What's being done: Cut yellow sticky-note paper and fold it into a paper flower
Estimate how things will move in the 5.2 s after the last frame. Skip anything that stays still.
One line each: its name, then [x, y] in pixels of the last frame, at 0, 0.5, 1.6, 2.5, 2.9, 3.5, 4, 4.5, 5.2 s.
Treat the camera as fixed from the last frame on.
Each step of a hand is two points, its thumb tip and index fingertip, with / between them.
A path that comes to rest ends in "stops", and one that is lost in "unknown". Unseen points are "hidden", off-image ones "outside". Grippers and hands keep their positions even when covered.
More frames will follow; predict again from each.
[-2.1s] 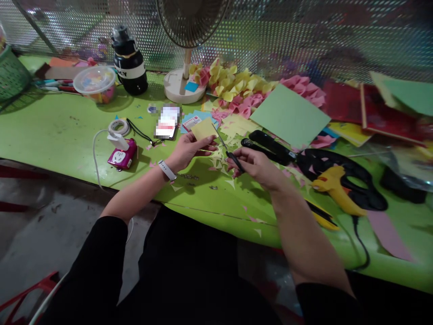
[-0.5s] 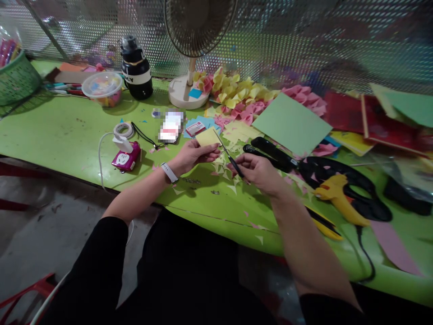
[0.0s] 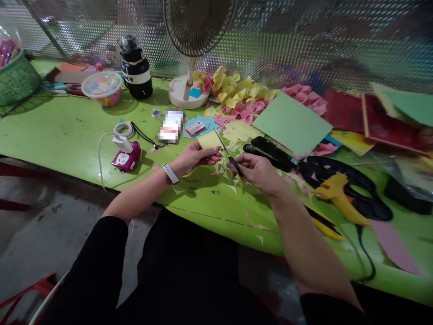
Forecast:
black-handled scissors: [231, 159] [251, 149] [237, 173] stops
yellow sticky-note square: [210, 141] [201, 147] [192, 161] [192, 161] [192, 161] [192, 161] [192, 161] hidden hidden
thin yellow paper strip: hidden hidden hidden [222, 138] [222, 139] [233, 143] [234, 141] [242, 141] [241, 140]
left hand: [219, 149]/[219, 151] [205, 161]/[197, 161] [224, 136]/[226, 137] [211, 129]/[211, 127] [211, 130]/[211, 128] [217, 137]/[219, 134] [226, 143]/[229, 137] [234, 149]/[234, 144] [229, 141]/[231, 145]
right hand: [223, 167]/[230, 168] [245, 156]/[250, 155] [235, 152]/[236, 152] [225, 151]/[222, 143] [224, 153]/[223, 146] [234, 151]/[231, 146] [239, 145]/[240, 145] [246, 141]/[245, 140] [246, 143]/[247, 136]

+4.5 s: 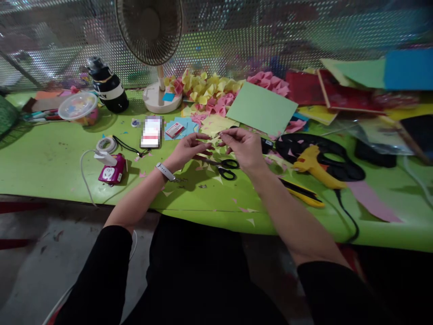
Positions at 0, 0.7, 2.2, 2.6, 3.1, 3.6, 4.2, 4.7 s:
thin yellow paper strip: [215, 136] [214, 135] [218, 140] [217, 143] [221, 142] [213, 144] [210, 146] [209, 147]
left hand: [210, 145]/[210, 141] [204, 139]/[207, 141] [212, 146]/[212, 147] [213, 148]/[214, 148] [213, 148]/[215, 148] [212, 141]/[207, 145] stops
right hand: [218, 136]/[219, 135] [218, 138]/[219, 131] [212, 150]/[214, 145] [211, 155]/[215, 149] [212, 156]/[214, 149] [209, 149]/[214, 151] [207, 153]/[209, 153] [208, 153]/[211, 151]

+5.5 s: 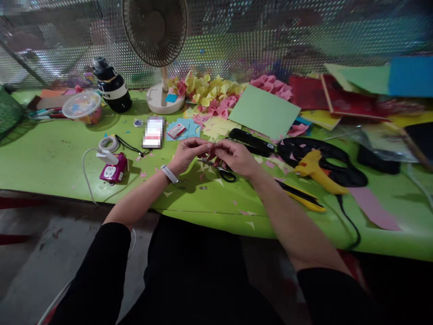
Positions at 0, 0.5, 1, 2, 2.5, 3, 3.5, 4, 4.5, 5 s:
right hand: [209, 152]/[210, 154] [209, 151]/[209, 153] [207, 153]/[209, 154] [208, 160]/[208, 160] [220, 140]/[220, 139] [220, 139]/[219, 139] [217, 144]/[213, 146] [214, 148]/[209, 148] [214, 150]/[208, 152] [209, 154]/[208, 155]

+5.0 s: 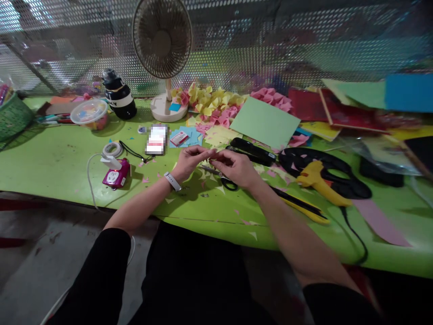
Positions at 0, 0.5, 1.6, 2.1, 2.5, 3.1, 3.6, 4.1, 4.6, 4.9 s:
thin yellow paper strip: [213, 154] [215, 155] [214, 155] [213, 153] [235, 154] [234, 156] [216, 153] [221, 154] stops
left hand: [214, 154]/[211, 155] [215, 155]/[214, 153] [214, 155]/[212, 155] [211, 149]/[207, 151] [201, 137]/[197, 142] [209, 146]/[203, 148] [213, 158]/[211, 158] [190, 151]/[190, 146] [188, 153]/[190, 147] [188, 155]/[188, 149]
right hand: [211, 162]/[210, 162] [213, 162]/[211, 162] [211, 163]/[210, 164] [212, 161]/[213, 163] [237, 161]/[241, 166] [237, 158]/[244, 169] [219, 158]/[214, 152] [222, 155]/[219, 153] [220, 160]/[216, 161] [219, 160]/[216, 161]

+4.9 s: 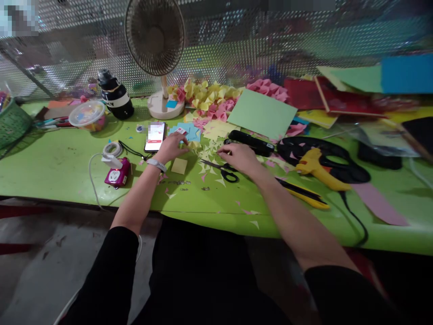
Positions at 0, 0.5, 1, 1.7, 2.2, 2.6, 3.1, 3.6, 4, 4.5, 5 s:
small yellow paper flower: [187, 145] [203, 144] [211, 151] [216, 151] [217, 153] [216, 153] [220, 151] [215, 153] stops
yellow hot glue gun: [312, 163] [312, 163] [312, 163] [315, 157] [313, 157] [316, 154] [296, 160] [232, 177] stops
left hand: [187, 151]/[187, 146] [201, 147]/[199, 145] [208, 154]/[203, 151] [212, 155]/[208, 151] [214, 156]/[208, 153] [214, 157]/[207, 153] [218, 158]/[209, 152] [218, 160]/[207, 154] [218, 163]/[207, 156] stops
right hand: [218, 154]/[215, 155] [213, 149]/[215, 144] [214, 148]/[218, 149] [313, 170]/[321, 160] [308, 168]/[324, 155] [300, 166]/[324, 155] [276, 172]/[292, 168] [221, 187]/[238, 182] stops

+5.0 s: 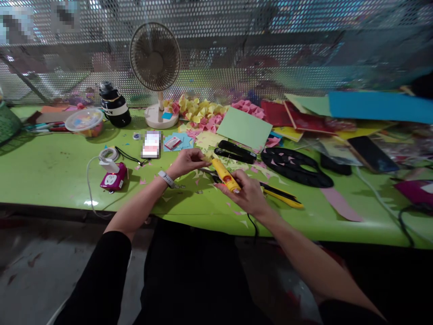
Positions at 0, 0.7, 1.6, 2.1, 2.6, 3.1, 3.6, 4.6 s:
thin yellow paper strip: hidden hidden hidden hidden [212, 162] [211, 157] [208, 157] [205, 155]
small yellow paper flower: [209, 159] [208, 159] [202, 144] [196, 140] [196, 145] [199, 147] [206, 152] [206, 149]
yellow hot glue gun: [225, 176] [227, 174] [295, 162] [289, 170] stops
left hand: [211, 166]/[201, 163] [211, 167]/[201, 164] [203, 149]/[193, 148] [198, 142]/[191, 145] [197, 145]/[191, 149] [197, 150]/[193, 151] [204, 154]/[198, 157] [203, 154]/[200, 157]
right hand: [216, 187]/[231, 184] [217, 185]/[232, 184] [278, 169]/[299, 168] [232, 162]/[230, 163] [212, 164]/[212, 163] [212, 159]/[210, 162] [210, 158]/[208, 161] [208, 156]/[205, 157]

